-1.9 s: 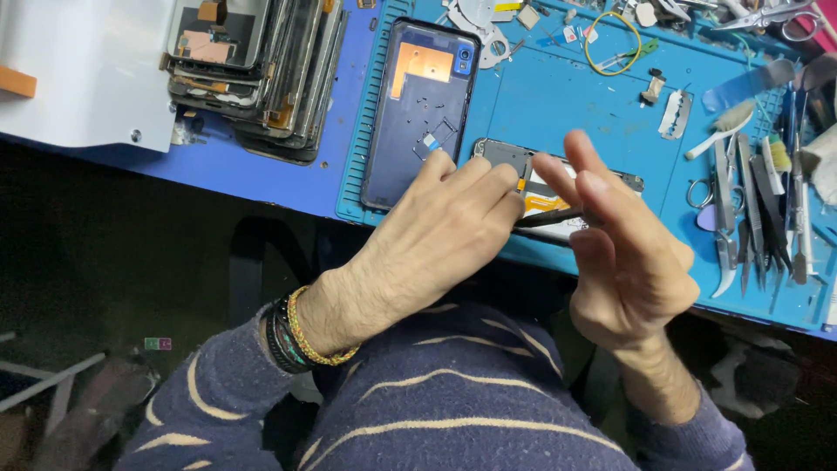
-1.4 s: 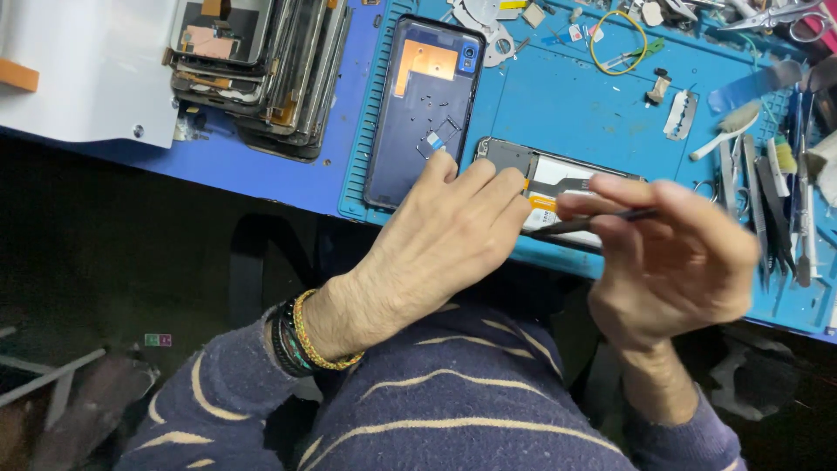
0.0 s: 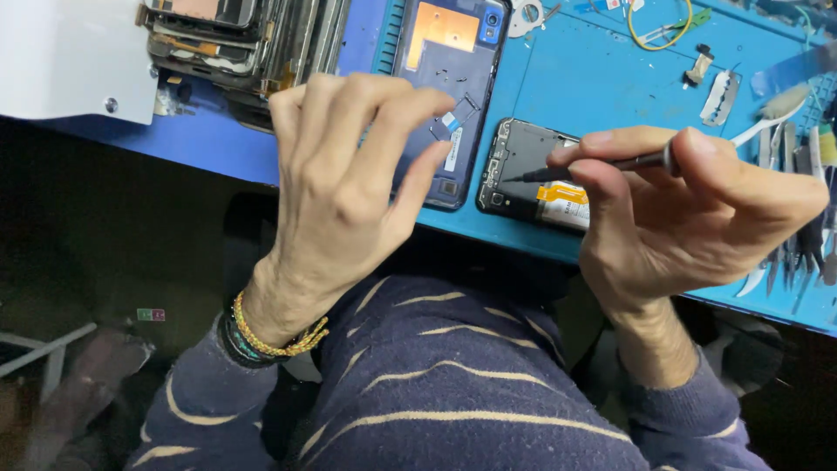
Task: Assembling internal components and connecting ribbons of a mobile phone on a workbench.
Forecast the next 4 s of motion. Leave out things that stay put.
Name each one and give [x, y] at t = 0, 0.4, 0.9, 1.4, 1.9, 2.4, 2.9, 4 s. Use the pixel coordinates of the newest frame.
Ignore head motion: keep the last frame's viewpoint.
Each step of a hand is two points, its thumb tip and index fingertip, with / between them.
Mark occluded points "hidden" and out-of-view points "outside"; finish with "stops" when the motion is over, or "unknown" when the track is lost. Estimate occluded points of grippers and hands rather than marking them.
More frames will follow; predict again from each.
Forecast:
black precision screwdriver: [595, 167] [574, 157] [549, 169] [546, 171] [540, 166] [543, 163] [552, 164] [550, 170]
left hand: [438, 144]/[435, 96] [449, 174]/[453, 131] [546, 186]/[550, 153] [533, 190]/[547, 145] [524, 192]/[535, 144] [502, 193]/[513, 136] [478, 174]/[481, 159] [484, 174]/[483, 158]
right hand: [592, 154]/[706, 141] [575, 143]/[670, 132] [579, 148]/[625, 148] [576, 149]/[590, 124] [577, 140]/[573, 122] [565, 147]/[578, 119] [573, 152]/[593, 121] [583, 147]/[612, 130]

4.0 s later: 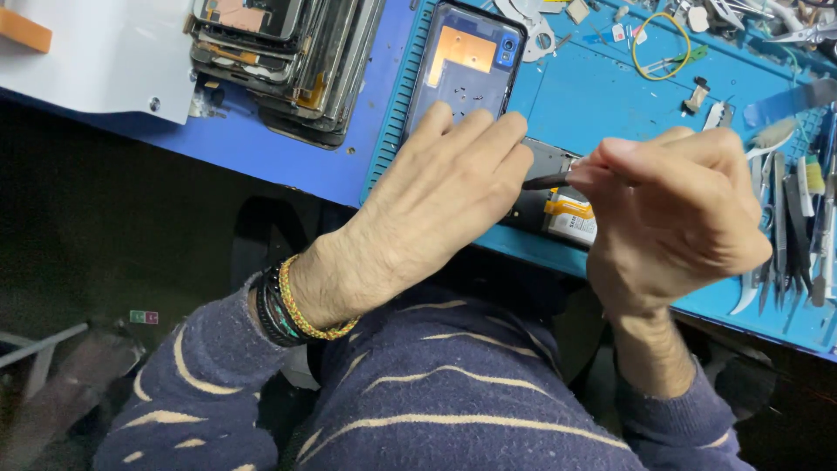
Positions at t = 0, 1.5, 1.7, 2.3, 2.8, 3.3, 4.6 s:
black precision screwdriver: [562, 179] [669, 175] [637, 159] [590, 142] [565, 135] [562, 136] [561, 145]
left hand: [499, 182]/[499, 167] [435, 91]/[430, 101] [440, 87]/[436, 91] [484, 129]/[489, 106] [553, 155]/[573, 114] [565, 156]/[562, 123] [499, 151]/[505, 138]
right hand: [593, 160]/[621, 144] [725, 166]/[776, 141] [686, 135]/[741, 131] [624, 118]/[678, 114] [593, 125]/[620, 89] [590, 120]/[608, 91] [586, 127]/[592, 105]

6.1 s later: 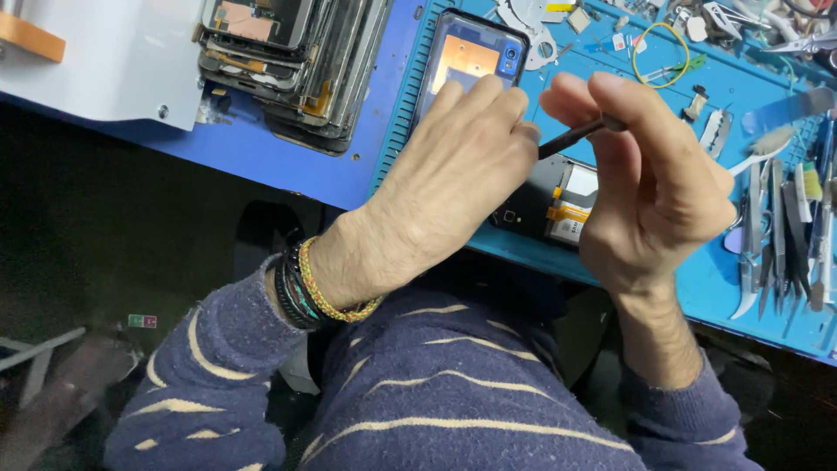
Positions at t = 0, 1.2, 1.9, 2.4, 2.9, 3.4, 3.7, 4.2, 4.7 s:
black precision screwdriver: [573, 136] [690, 163] [605, 125] [600, 130] [601, 126] [583, 126] [573, 128] [581, 126] [571, 125]
left hand: [516, 165]/[516, 143] [485, 122]/[481, 119] [496, 98]/[492, 71] [489, 119]/[515, 91] [495, 132]/[526, 98] [525, 142]/[559, 99] [545, 141]/[577, 114] [514, 116]/[536, 79] [583, 154]/[573, 91]
right hand: [592, 119]/[606, 86] [746, 152]/[815, 128] [640, 124]/[685, 88] [630, 114]/[674, 95] [632, 111]/[675, 91] [610, 116]/[628, 79] [605, 107]/[618, 75] [593, 124]/[631, 79] [609, 120]/[612, 72]

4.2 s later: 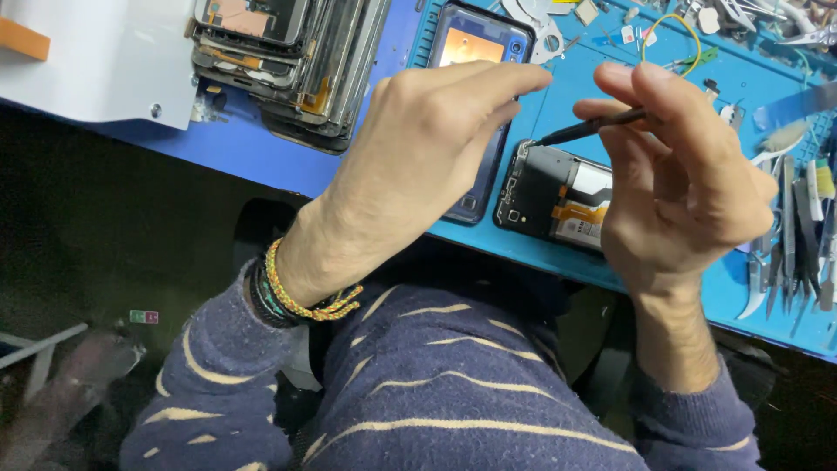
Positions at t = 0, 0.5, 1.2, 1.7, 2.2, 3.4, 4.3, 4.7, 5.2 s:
black precision screwdriver: [588, 127] [579, 126] [589, 122] [598, 124] [597, 122] [731, 163] [588, 202] [576, 211] [541, 209]
left hand: [520, 115]/[543, 77] [591, 156]/[582, 91] [528, 155]/[534, 112] [521, 142]/[524, 137] [518, 144]/[516, 140] [518, 134]/[513, 139] [451, 188]/[454, 175] [475, 201]/[484, 183] [527, 223]/[540, 189]
right hand: [601, 124]/[642, 78] [618, 120]/[623, 71] [617, 103]/[637, 67] [627, 110]/[651, 72] [629, 111]/[652, 77] [776, 170]/[798, 142] [613, 183]/[677, 175] [603, 194]/[659, 188] [564, 182]/[571, 173]

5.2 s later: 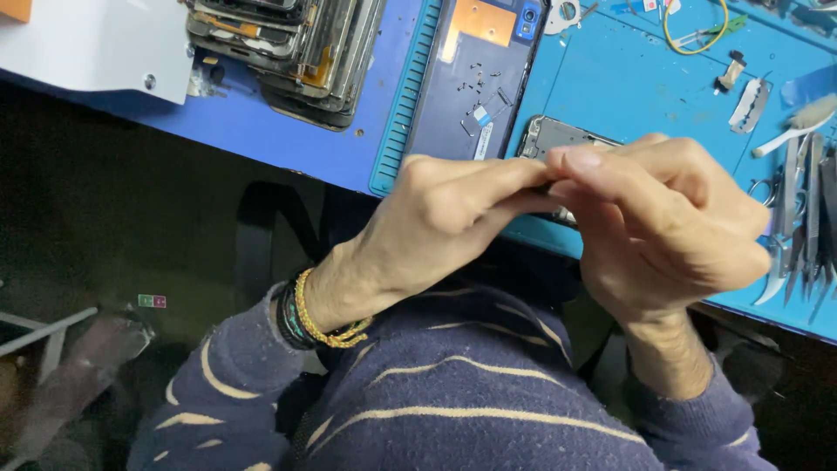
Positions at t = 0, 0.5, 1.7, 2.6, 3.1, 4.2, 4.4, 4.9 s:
black precision screwdriver: [549, 190] [542, 191] [575, 162] [567, 164] [610, 168] [742, 189] stops
narrow black antenna bracket: [531, 137] [531, 137] [531, 137] [531, 137] [531, 137] [472, 75] [464, 67] [455, 70]
left hand: [535, 205]/[549, 167] [533, 211]/[547, 168] [506, 183]/[530, 164] [508, 186]/[536, 158] [510, 184]/[517, 174] [470, 87]/[468, 87] [460, 70]/[453, 72] [446, 103]/[448, 92]
right hand: [575, 160]/[583, 149] [563, 172]/[565, 154] [572, 174]/[614, 133] [585, 174]/[611, 134] [644, 160]/[734, 113] [825, 214]/[777, 186] [822, 217]/[758, 196] [817, 218]/[763, 194]

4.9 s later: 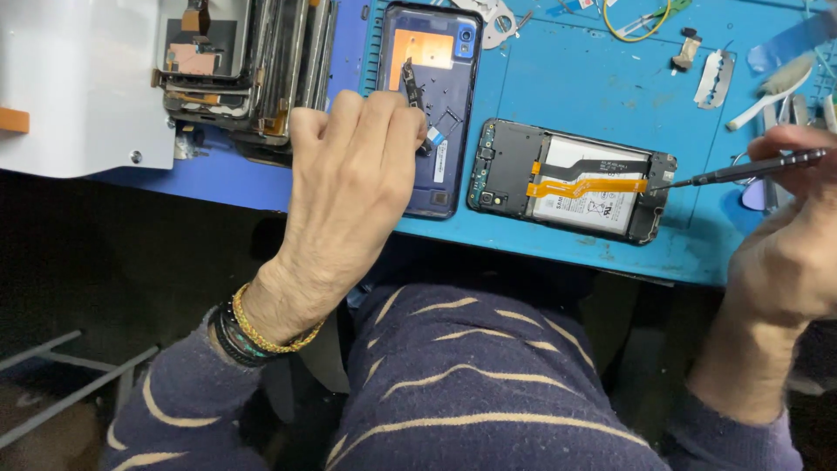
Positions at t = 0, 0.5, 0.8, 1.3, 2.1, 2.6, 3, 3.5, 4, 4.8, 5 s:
black precision screwdriver: [743, 171] [800, 222] [731, 219] [721, 197] [706, 162] [706, 162] [706, 162] [706, 162] [706, 162] [706, 162] hidden
opened phone body with battery and ribbon cables: [572, 182] [572, 182] [572, 190] [573, 194] [637, 160] [555, 285] [560, 285] [555, 294] [551, 293] [552, 302] [540, 291]
black motherboard cover plate: [514, 170] [514, 170] [526, 173] [534, 174] [717, 75] [589, 210] [579, 223] [579, 232] [572, 234] [483, 115] [441, 92]
left hand: [408, 140]/[407, 131] [455, 186]/[454, 127] [504, 229]/[513, 121] [511, 229]/[536, 120] [605, 171]/[633, 165] [570, 264]/[619, 275] [572, 284]/[615, 285] [577, 290]/[610, 286] [571, 283]/[607, 294] [555, 277]/[608, 313] [532, 258]/[597, 303]
right hand: [832, 189]/[772, 170] outside/[795, 201] [696, 207]/[714, 170] [649, 174]/[681, 120] [695, 174]/[704, 171] [710, 184]/[736, 174] [616, 231]/[632, 217] [612, 226]/[621, 214] [599, 234]/[615, 219] [512, 96]/[507, 80] [458, 77]/[452, 89]

